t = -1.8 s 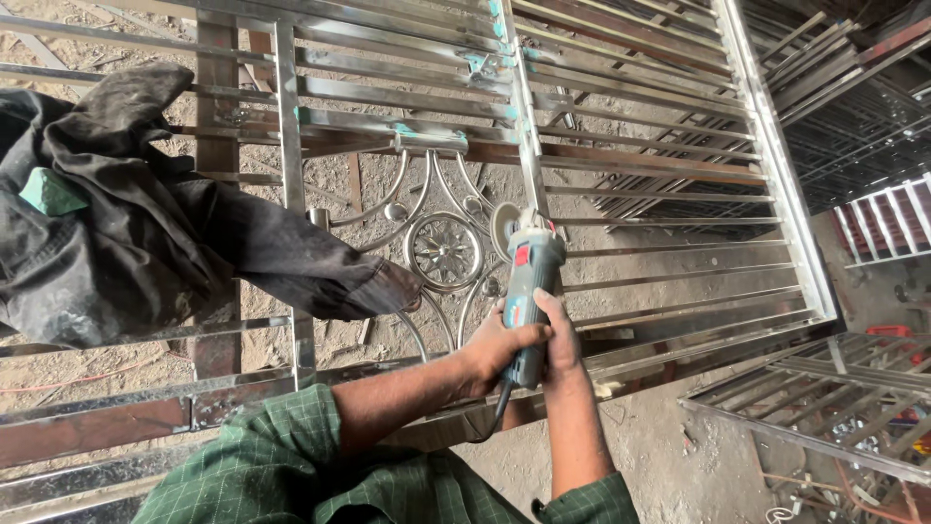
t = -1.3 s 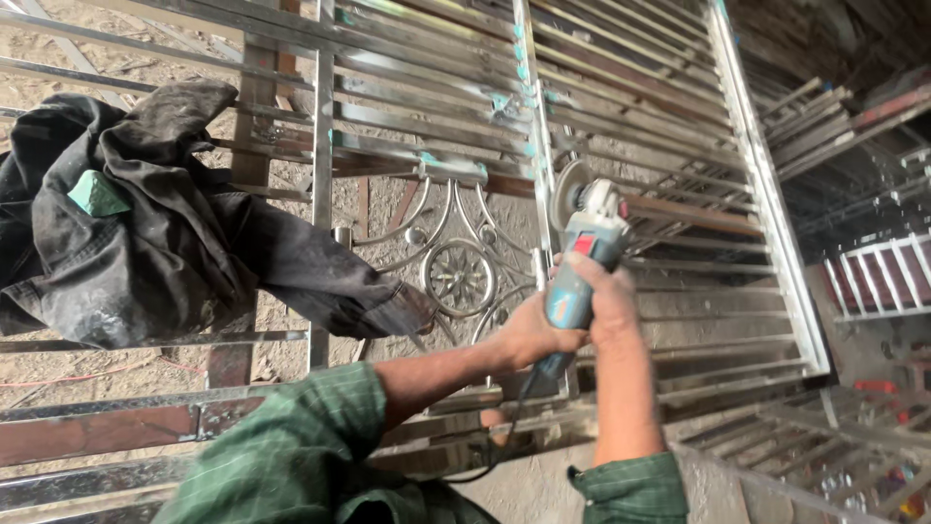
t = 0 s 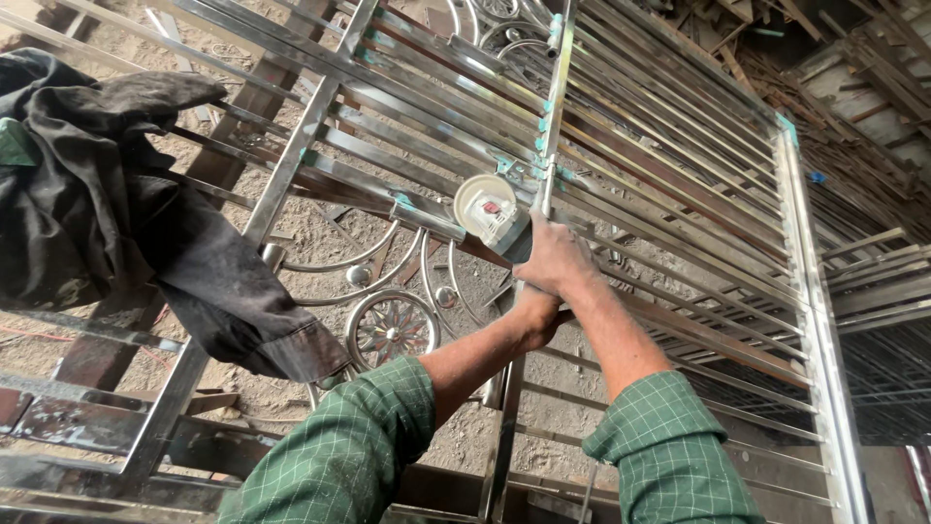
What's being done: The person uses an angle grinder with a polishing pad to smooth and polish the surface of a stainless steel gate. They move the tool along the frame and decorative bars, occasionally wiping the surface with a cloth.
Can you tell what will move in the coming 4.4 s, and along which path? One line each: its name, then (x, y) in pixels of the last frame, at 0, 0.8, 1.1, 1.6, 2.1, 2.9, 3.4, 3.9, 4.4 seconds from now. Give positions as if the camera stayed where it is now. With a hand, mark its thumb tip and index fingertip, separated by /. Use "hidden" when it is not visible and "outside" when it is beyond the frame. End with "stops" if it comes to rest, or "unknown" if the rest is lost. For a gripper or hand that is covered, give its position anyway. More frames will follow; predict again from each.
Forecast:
blue-grey angle grinder with polishing pad: (512, 236) (509, 236) (504, 244) (493, 242) (487, 235) (531, 272) (536, 271) (489, 205) (465, 197)
left hand: (578, 278)/(578, 269) (573, 274)/(576, 265) (570, 280)/(573, 269) (560, 278)/(561, 268) (555, 283)/(552, 266) (569, 305)/(574, 296) (574, 286)/(582, 284) (451, 272)/(427, 230) (403, 223)/(430, 181)
right hand: (517, 268)/(535, 212) (515, 266)/(530, 218) (509, 272)/(524, 220) (497, 275)/(514, 218) (490, 267)/(509, 220) (514, 267)/(531, 223) (511, 259)/(523, 225) (483, 193)/(480, 193) (474, 186)/(473, 176)

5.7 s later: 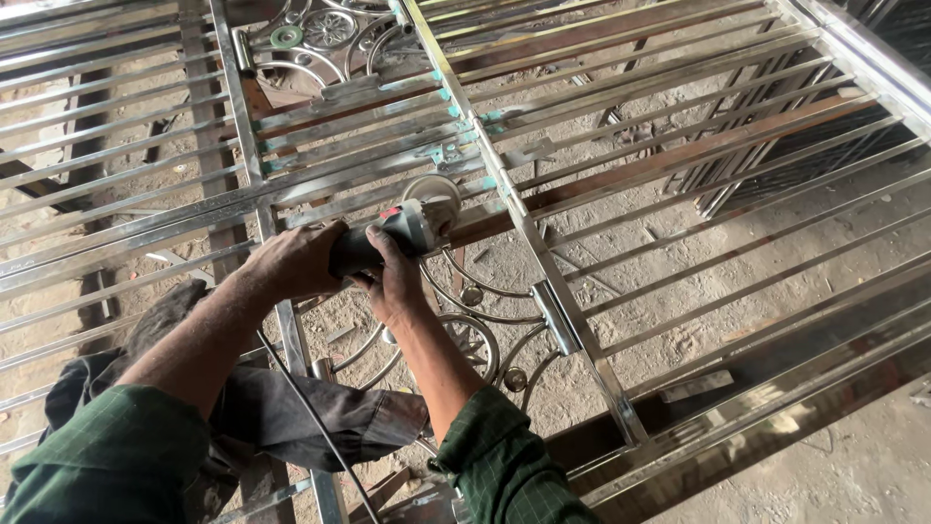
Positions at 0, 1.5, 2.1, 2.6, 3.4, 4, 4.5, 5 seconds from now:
blue-grey angle grinder with polishing pad: (381, 239) (397, 231) (408, 238) (330, 248) (321, 250) (326, 255) (330, 255) (319, 249)
left hand: (339, 283)/(341, 240) (352, 279)/(359, 235) (357, 273)/(369, 236) (290, 296)/(293, 254) (273, 298)/(283, 254) stops
right hand: (373, 233)/(371, 231) (390, 231)/(386, 228) (400, 233)/(392, 230) (325, 248)/(324, 246) (309, 247)/(310, 245) (313, 252)/(320, 247) (316, 253)/(317, 250) (310, 252)/(310, 252)

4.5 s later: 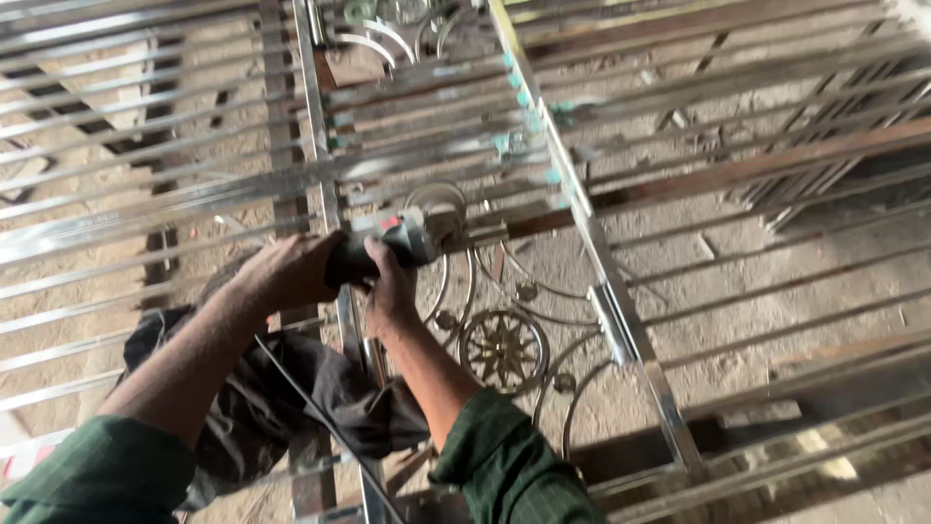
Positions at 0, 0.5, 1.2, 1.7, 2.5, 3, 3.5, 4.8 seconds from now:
blue-grey angle grinder with polishing pad: (383, 245) (373, 237) (371, 240) (373, 239) (388, 240) (401, 252) (384, 250) (348, 271)
left hand: (329, 282)/(342, 243) (329, 282)/(339, 240) (327, 287)/(335, 246) (327, 285)/(333, 248) (342, 285)/(346, 247) (349, 296)/(359, 254) (341, 291)/(348, 253) (306, 329)/(314, 291)
right hand: (371, 242)/(370, 237) (366, 241)/(363, 239) (362, 244)/(360, 236) (362, 242)/(365, 233) (377, 241)/(377, 239) (391, 250)/(397, 244) (376, 245)/(385, 240) (330, 262)/(344, 264)

